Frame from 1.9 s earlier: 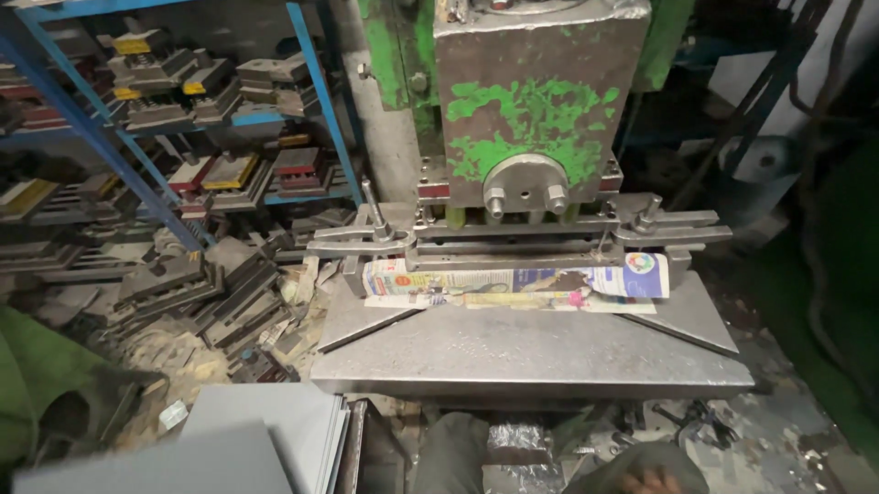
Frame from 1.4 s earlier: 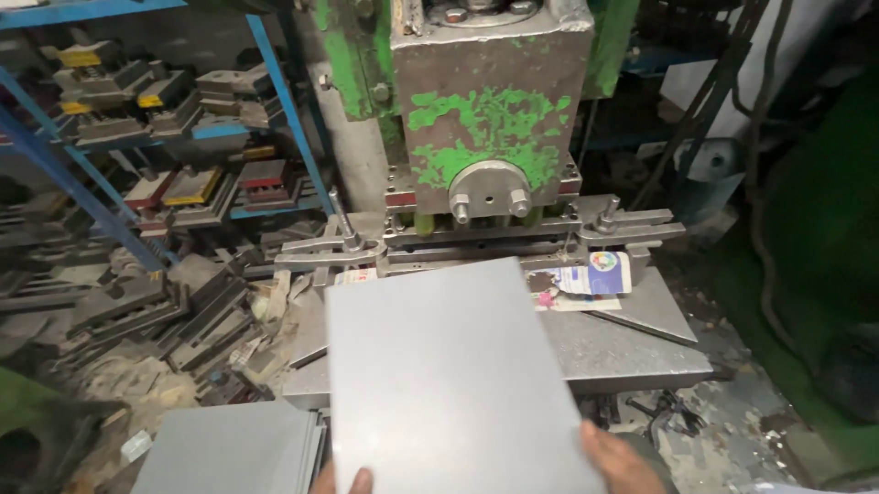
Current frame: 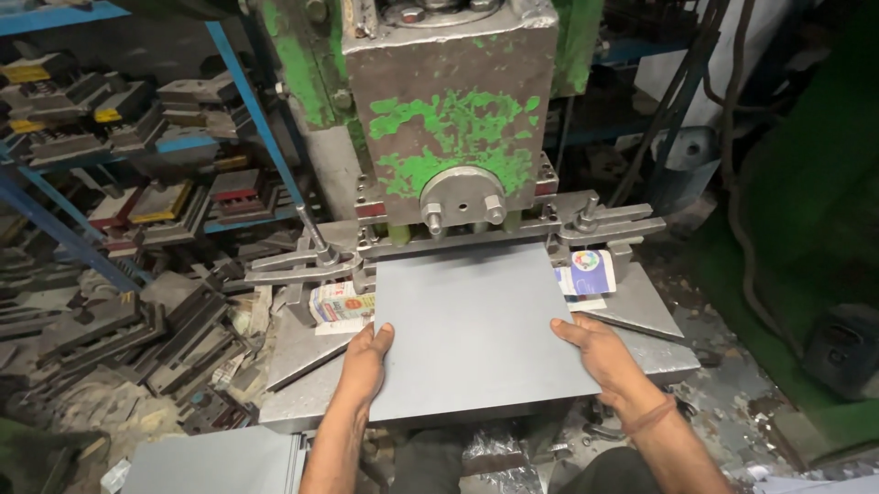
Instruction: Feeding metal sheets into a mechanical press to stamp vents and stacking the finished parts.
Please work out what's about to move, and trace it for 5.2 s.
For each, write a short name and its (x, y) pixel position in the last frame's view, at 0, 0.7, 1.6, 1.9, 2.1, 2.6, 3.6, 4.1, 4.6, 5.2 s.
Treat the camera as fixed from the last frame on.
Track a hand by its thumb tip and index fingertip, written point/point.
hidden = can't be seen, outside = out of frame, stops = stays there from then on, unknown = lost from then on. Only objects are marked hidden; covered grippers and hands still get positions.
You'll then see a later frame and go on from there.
grey metal sheet: (474, 329) (470, 342) outside (482, 382) (487, 340) (499, 318) (459, 408) outside (499, 423) (499, 423)
grey metal sheet: (213, 467) (213, 467) (213, 467) (213, 467) (213, 467) (213, 467) (213, 467) (333, 431) (398, 412) (475, 333)
left hand: (386, 331)/(394, 322) (391, 333)/(397, 326) (300, 414)/(275, 349) (375, 403)/(390, 389) (379, 355)/(385, 347) (378, 332)/(385, 324) unknown
right hand: (559, 327)/(548, 331) (550, 326)/(547, 325) (527, 438)/(509, 442) (567, 340)/(557, 353) (556, 304)/(543, 310) (543, 287)/(535, 296) (565, 379)/(552, 379) (555, 488)/(549, 478) (547, 431)/(516, 437) (562, 327)/(564, 317)

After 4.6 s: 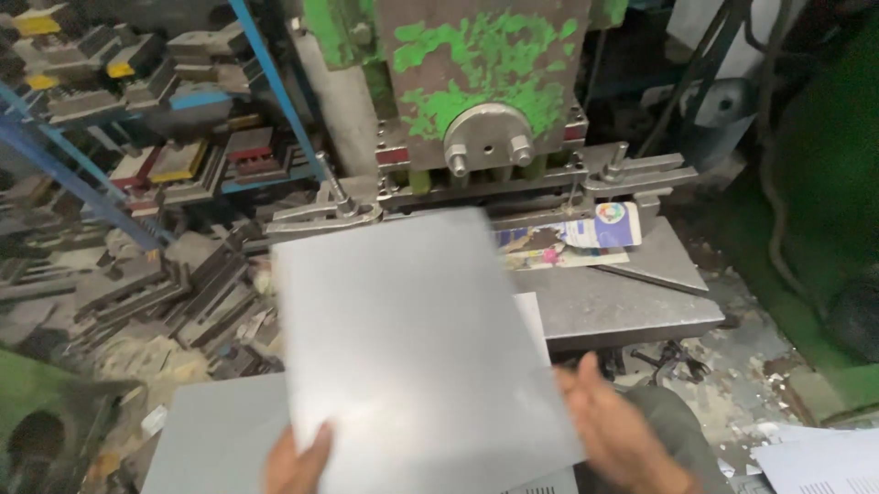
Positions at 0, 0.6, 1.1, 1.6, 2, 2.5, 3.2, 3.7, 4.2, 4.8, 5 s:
grey metal sheet: (419, 357) (501, 280) (502, 271) (444, 381) (494, 327) (501, 283) (494, 269) (494, 319) (485, 402) stops
grey metal sheet: (220, 432) (220, 432) (220, 432) (220, 432) (220, 432) (220, 432) (220, 432) (220, 432) (261, 427) (511, 277) (510, 271)
left hand: (349, 418)/(350, 398) (405, 280)/(414, 280) (409, 270)/(412, 267) (377, 326)/(391, 312) (415, 357)/(374, 319) (413, 265)/(416, 253) (377, 260)/(376, 246) unknown
right hand: (566, 376)/(535, 383) (584, 277)/(585, 269) (582, 270)/(577, 267) (516, 349)/(516, 267) (577, 327)/(568, 330) (576, 268)/(574, 273) (561, 247)/(561, 250) (578, 339)/(570, 333) (534, 387)/(518, 389) (591, 277)/(582, 279) (583, 262)/(579, 257)

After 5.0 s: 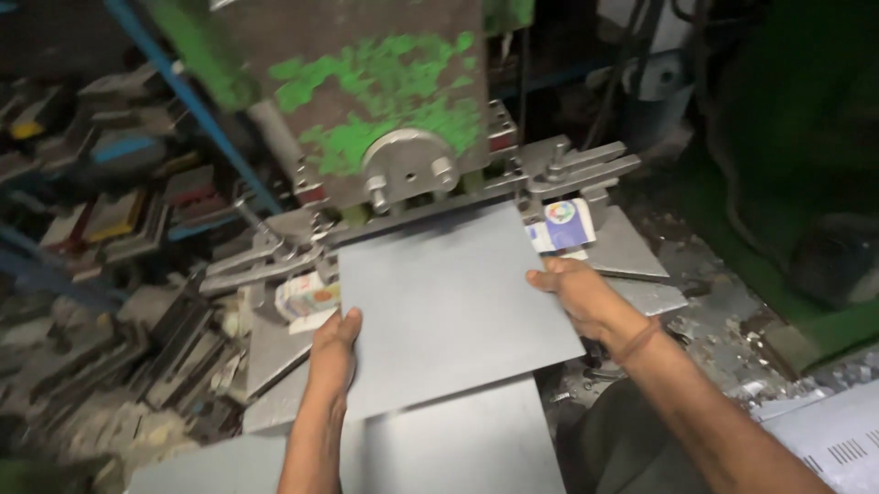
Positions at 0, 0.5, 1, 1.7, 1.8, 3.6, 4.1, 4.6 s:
grey metal sheet: (453, 309) (444, 298) (428, 338) (421, 406) (439, 358) (424, 466) stops
grey metal sheet: (206, 469) (206, 469) (206, 469) (206, 469) (206, 469) hidden outside outside
left hand: (355, 314)/(367, 312) (344, 312)/(362, 318) (354, 364)/(354, 339) (345, 415)/(314, 396) (358, 397)/(372, 383) unknown
right hand: (536, 276)/(534, 268) (520, 272)/(528, 253) (538, 330)/(543, 332) (529, 346)/(514, 346) (547, 316)/(534, 326) (566, 435)/(568, 401) (531, 460)/(526, 424) outside

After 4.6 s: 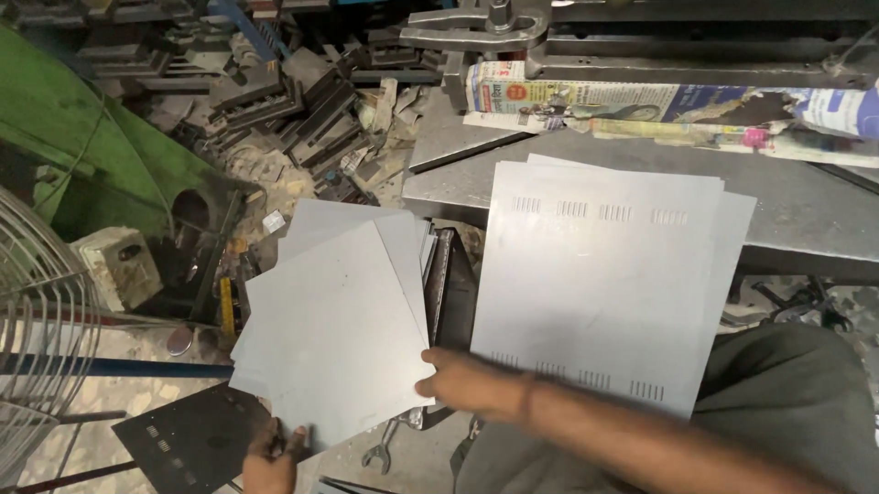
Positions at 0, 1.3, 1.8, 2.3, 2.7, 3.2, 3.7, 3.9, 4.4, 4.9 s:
grey metal sheet: (336, 336) (387, 288) (427, 305) (617, 270) (747, 169) (721, 132) (730, 127) (728, 130) (697, 185) (736, 260)
right hand: (421, 389)/(426, 356) (398, 315)/(370, 322) (437, 348)/(430, 333) (754, 299)/(722, 260) (824, 198)/(810, 185) (800, 138)/(802, 133) (814, 129)/(815, 123) (813, 125)/(818, 123) (793, 270)/(810, 261) (758, 233)/(742, 234)

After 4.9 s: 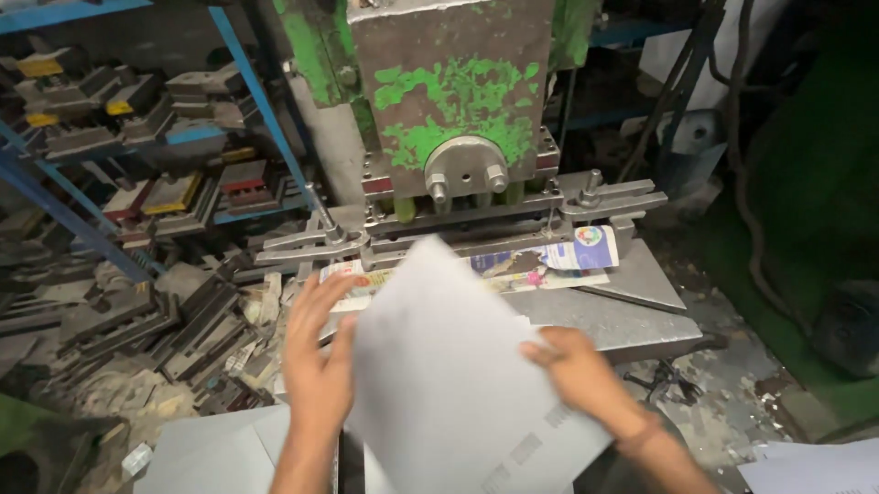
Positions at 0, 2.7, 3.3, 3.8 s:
grey metal sheet: (460, 384) (498, 362) stops
grey metal sheet: (206, 460) (334, 416) (485, 313) (478, 308)
left hand: (358, 325)/(358, 291) outside (401, 297)/(410, 298) (395, 293)/(404, 292)
right hand: (531, 350)/(529, 351) (527, 391)/(500, 399) (566, 291)/(567, 295) (560, 280)/(550, 279)

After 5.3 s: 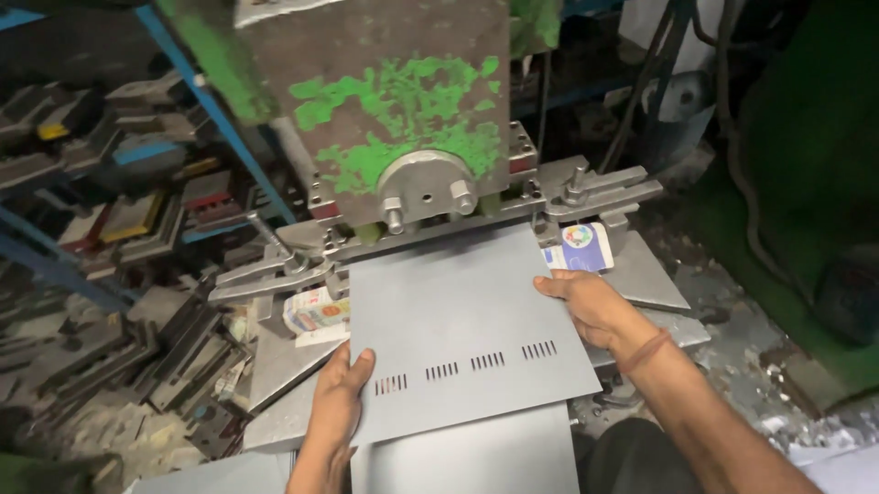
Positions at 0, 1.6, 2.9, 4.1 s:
grey metal sheet: (464, 329) (468, 467) stops
grey metal sheet: (213, 478) hidden (462, 322) (459, 339)
right hand: (542, 284)/(530, 286) (498, 450)/(488, 445) (541, 289)/(550, 275) (549, 298)/(535, 306)

